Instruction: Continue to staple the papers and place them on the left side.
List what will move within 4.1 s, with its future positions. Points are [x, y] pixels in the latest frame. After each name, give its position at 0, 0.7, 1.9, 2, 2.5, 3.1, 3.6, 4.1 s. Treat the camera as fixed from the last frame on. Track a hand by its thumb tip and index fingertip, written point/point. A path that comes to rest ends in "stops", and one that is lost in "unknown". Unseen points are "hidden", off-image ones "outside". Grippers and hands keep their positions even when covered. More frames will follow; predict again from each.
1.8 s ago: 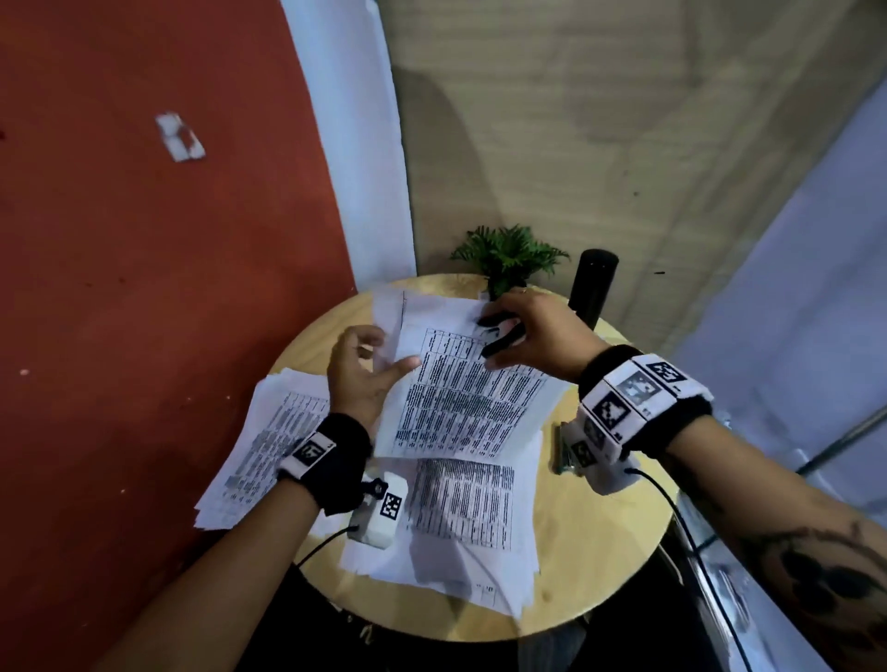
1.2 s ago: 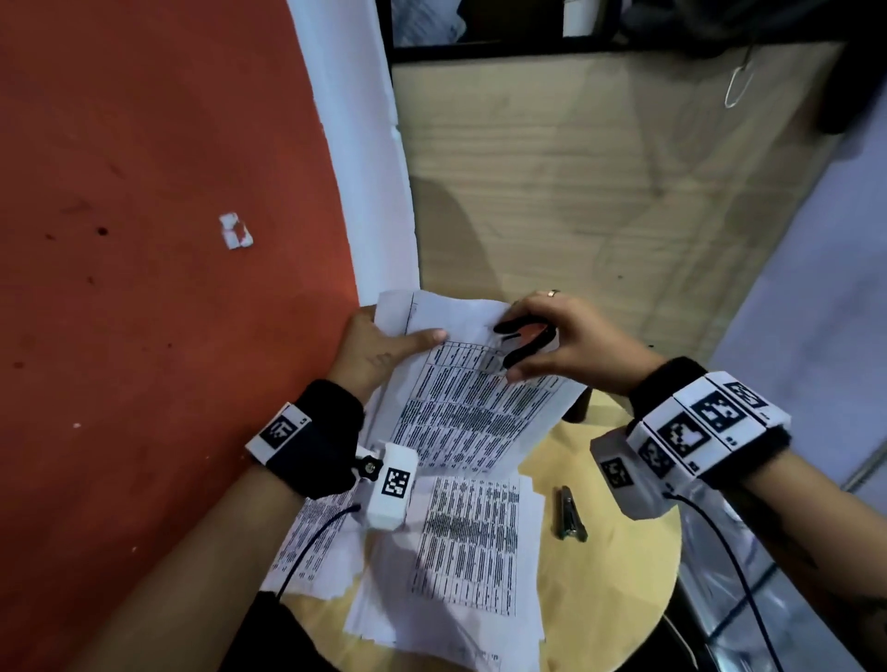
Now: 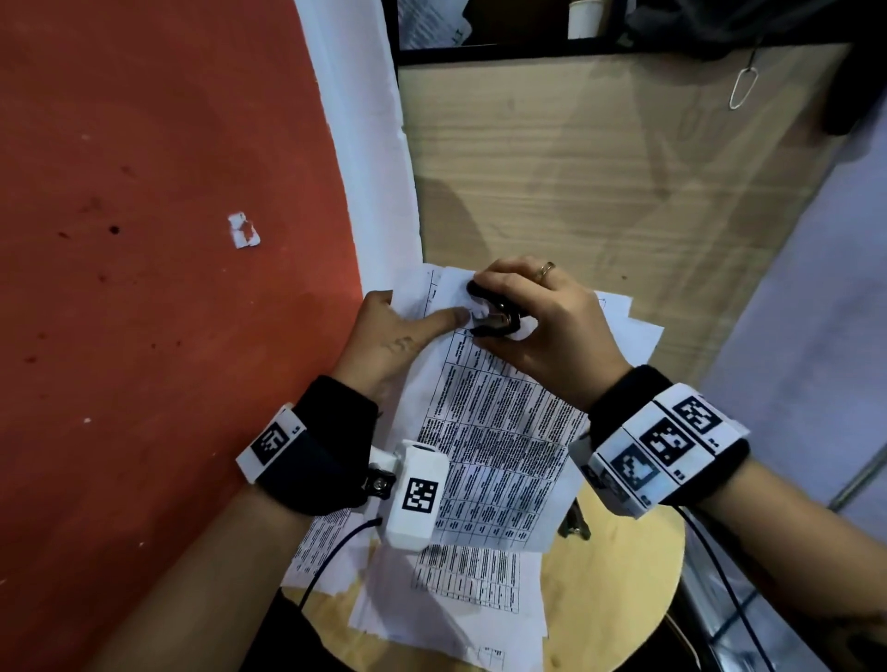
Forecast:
small black staple tool: [493, 310] [490, 315] [498, 313] [498, 312] [499, 300] [499, 326] [508, 321] [503, 327]
set of printed sheets: [496, 416] [491, 418] [510, 430] [511, 423] [486, 407] [455, 379] [465, 376] [477, 396]
left hand: [466, 309]/[457, 284] [474, 312]/[471, 286] [476, 310]/[438, 303] [470, 309]/[430, 306] [450, 297]/[433, 318] [436, 299]/[423, 305] [412, 278]/[372, 226] [475, 329]/[464, 331]
right hand: [478, 330]/[475, 282] [476, 327]/[470, 294] [469, 334]/[472, 300] [467, 333]/[472, 296] [468, 318]/[479, 290] [483, 358]/[480, 315] [493, 356]/[487, 311] [488, 367]/[479, 317]

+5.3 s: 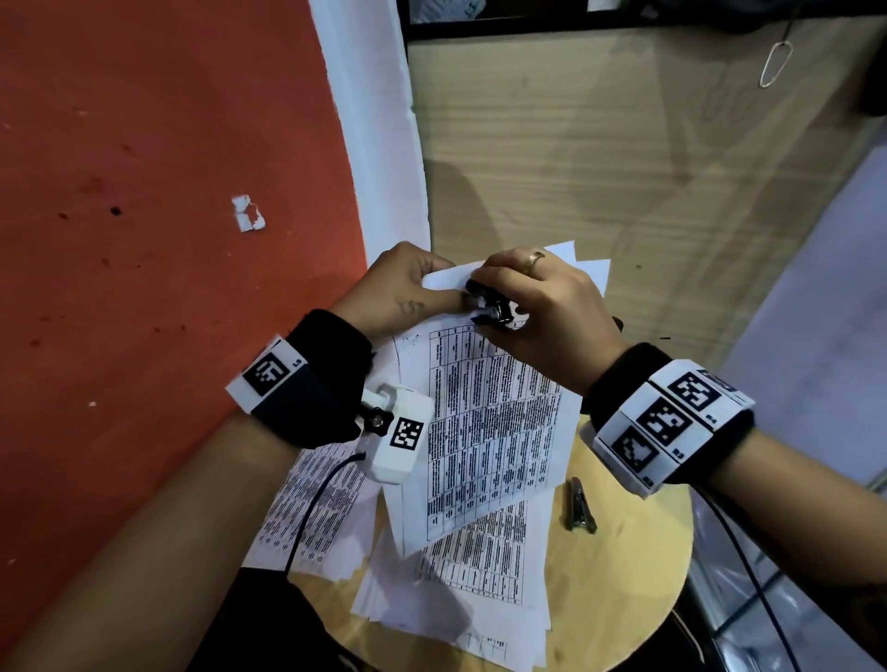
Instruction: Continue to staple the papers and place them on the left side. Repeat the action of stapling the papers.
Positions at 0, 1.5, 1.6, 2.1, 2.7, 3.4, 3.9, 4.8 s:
small black staple tool: [492, 305] [531, 340] [533, 366] [527, 347] [544, 321] [514, 528] [518, 549] [517, 545]
set of printed sheets: [488, 405] [462, 387] [452, 383] [442, 380] [446, 336] [326, 468] [339, 485] [310, 507]
set of printed sheets: [464, 568] [464, 568] [464, 568] [464, 568] [464, 568] [464, 568] [464, 568] [474, 540]
left hand: [494, 307]/[471, 312] [459, 293]/[450, 290] [459, 289]/[443, 281] [431, 301]/[432, 293] [408, 345]/[385, 327] [283, 450]/[266, 443] [324, 428]/[305, 433] [445, 483]/[433, 472]
right hand: [481, 313]/[474, 283] [496, 357]/[512, 338] [503, 389]/[514, 364] [524, 378]/[504, 341] [539, 346]/[528, 311] [500, 514]/[508, 533] [503, 535]/[507, 543] [500, 532]/[508, 541]

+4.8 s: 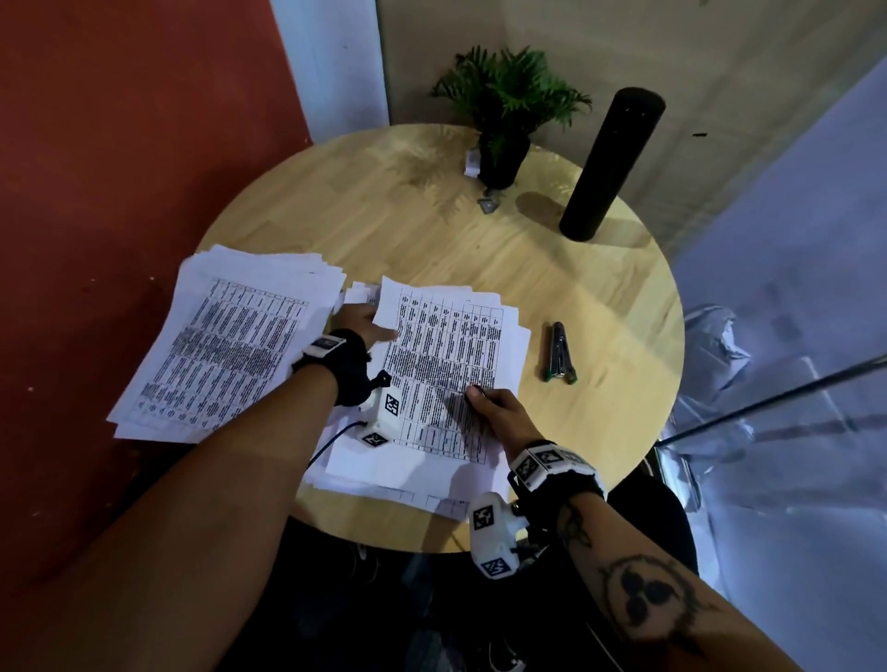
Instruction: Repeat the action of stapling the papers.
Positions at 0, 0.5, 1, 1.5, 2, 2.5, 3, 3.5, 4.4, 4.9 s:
small black staple tool: [482, 403] [504, 254] [520, 210] [602, 105] outside outside outside outside outside outside
set of printed sheets: [435, 388] [438, 315] [442, 254] [464, 225] [472, 223] [502, 270] [453, 271] [442, 274] [458, 242] [406, 198]
left hand: [398, 333]/[385, 319] [396, 285]/[394, 266] [340, 190]/[254, 141] [357, 48]/[358, 18] outside outside outside outside outside outside
right hand: [464, 391]/[472, 398] [475, 290]/[480, 240] [479, 267]/[482, 199] [518, 228]/[534, 111] [565, 40]/outside [430, 17]/outside [421, 27]/outside [415, 10]/outside outside [377, 17]/outside

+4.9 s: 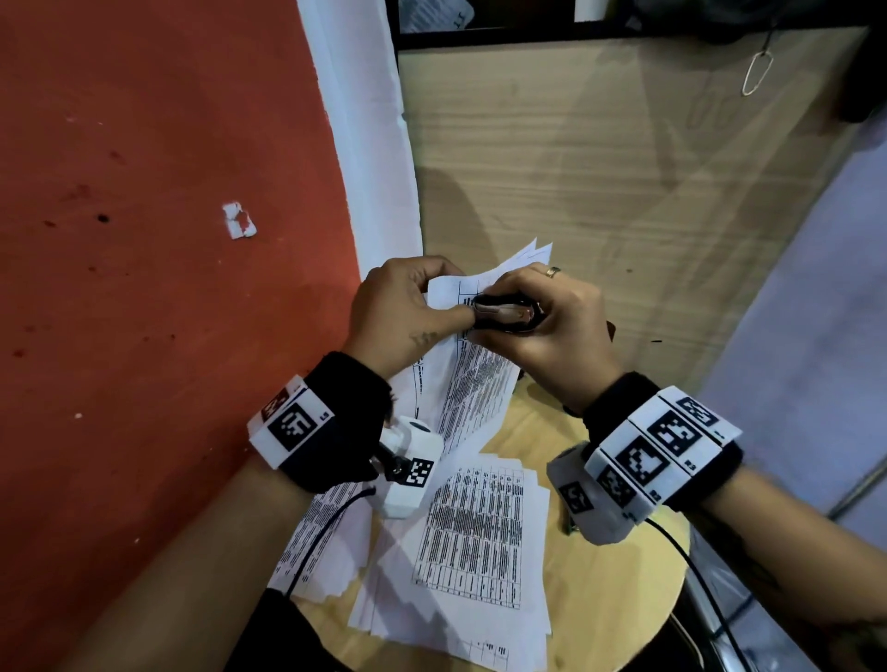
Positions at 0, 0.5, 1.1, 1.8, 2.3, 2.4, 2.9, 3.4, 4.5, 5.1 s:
small black staple tool: [507, 313] [499, 322] [501, 374] [501, 323] [500, 321] [506, 322] [484, 314] [475, 315] [488, 303] [497, 293]
set of printed sheets: [468, 381] [463, 377] [460, 390] [438, 390] [452, 396] [457, 398] [481, 410] [472, 417] [462, 421] [468, 404]
left hand: [478, 303]/[475, 291] [475, 312]/[471, 296] [433, 314]/[428, 303] [427, 325]/[421, 313] [470, 319]/[452, 314] [465, 321]/[451, 311] [464, 314]/[464, 286] [471, 321]/[464, 286] [458, 310]/[461, 285] [465, 300]/[462, 282]
right hand: [469, 330]/[485, 302] [467, 333]/[483, 314] [485, 393]/[487, 363] [487, 364]/[474, 317] [478, 365]/[473, 316] [481, 366]/[477, 317] [477, 333]/[463, 290] [472, 330]/[456, 295] [458, 322]/[468, 292] [457, 309]/[476, 284]

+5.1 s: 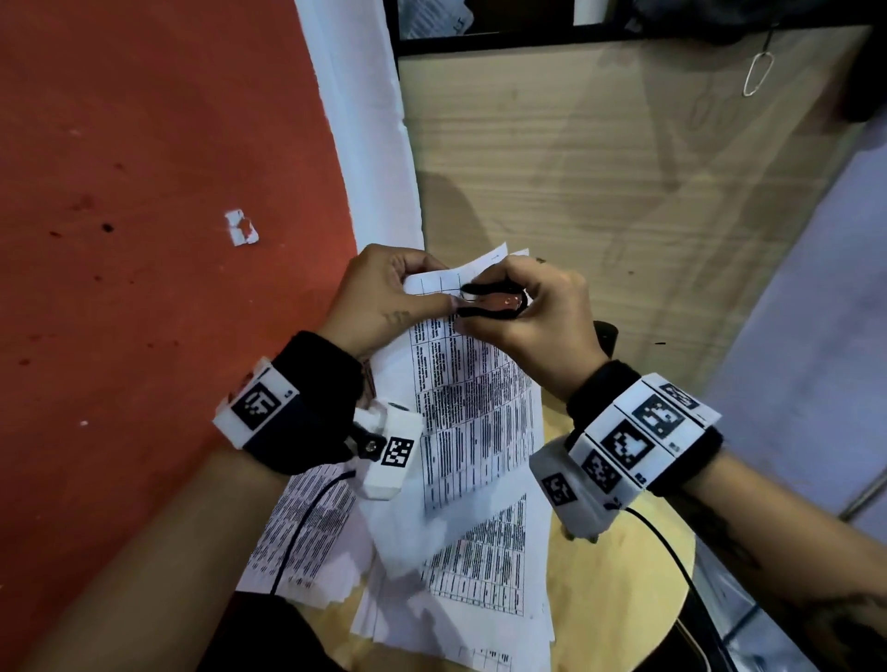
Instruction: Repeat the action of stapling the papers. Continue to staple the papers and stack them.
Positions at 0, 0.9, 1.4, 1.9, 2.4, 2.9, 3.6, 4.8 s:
small black staple tool: [493, 301] [520, 364] [555, 333] [545, 382] [513, 568] [519, 569] [517, 566] [527, 507]
set of printed sheets: [464, 413] [437, 402] [459, 352] [358, 367] [323, 463] [333, 469] [321, 522] [321, 522]
set of printed sheets: [468, 582] [468, 582] [468, 582] [468, 582] [468, 582] [468, 582] [468, 582] [479, 439]
left hand: [462, 308]/[459, 289] [412, 326]/[415, 308] [325, 295]/[320, 296] [297, 363]/[293, 369] [268, 464]/[255, 473] [270, 479]/[250, 467] [411, 491]/[398, 475] [437, 492]/[430, 476]
right hand: [454, 317]/[473, 292] [505, 389]/[497, 356] [573, 368]/[541, 324] [528, 395]/[538, 372] [497, 548]/[514, 568] [508, 542]/[507, 564] [505, 539]/[509, 564] [507, 511]/[515, 507]

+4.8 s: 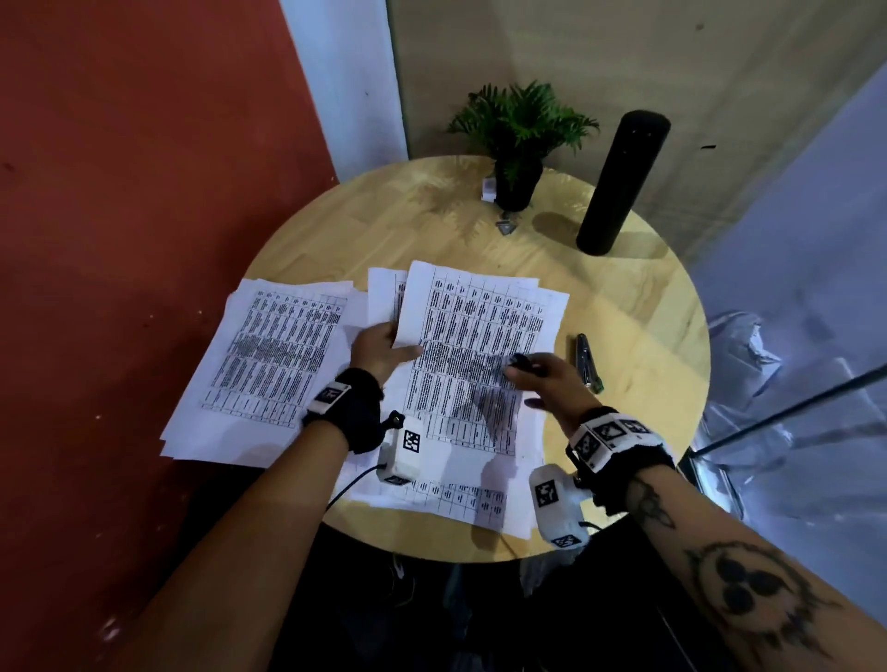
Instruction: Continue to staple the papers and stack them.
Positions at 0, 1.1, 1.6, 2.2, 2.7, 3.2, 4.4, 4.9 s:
small black staple tool: [527, 366] [565, 125] [664, 28] [666, 10] outside outside outside outside
set of printed sheets: [468, 367] [494, 243] [486, 204] [509, 220] [510, 293] [475, 327] [469, 310] [480, 278]
left hand: [419, 351]/[411, 332] [401, 67]/outside outside outside outside outside outside outside
right hand: [503, 371]/[512, 365] [520, 214]/[492, 112] [588, 169]/[538, 24] [564, 167]/outside [497, 57]/outside [482, 34]/outside [415, 5]/outside outside

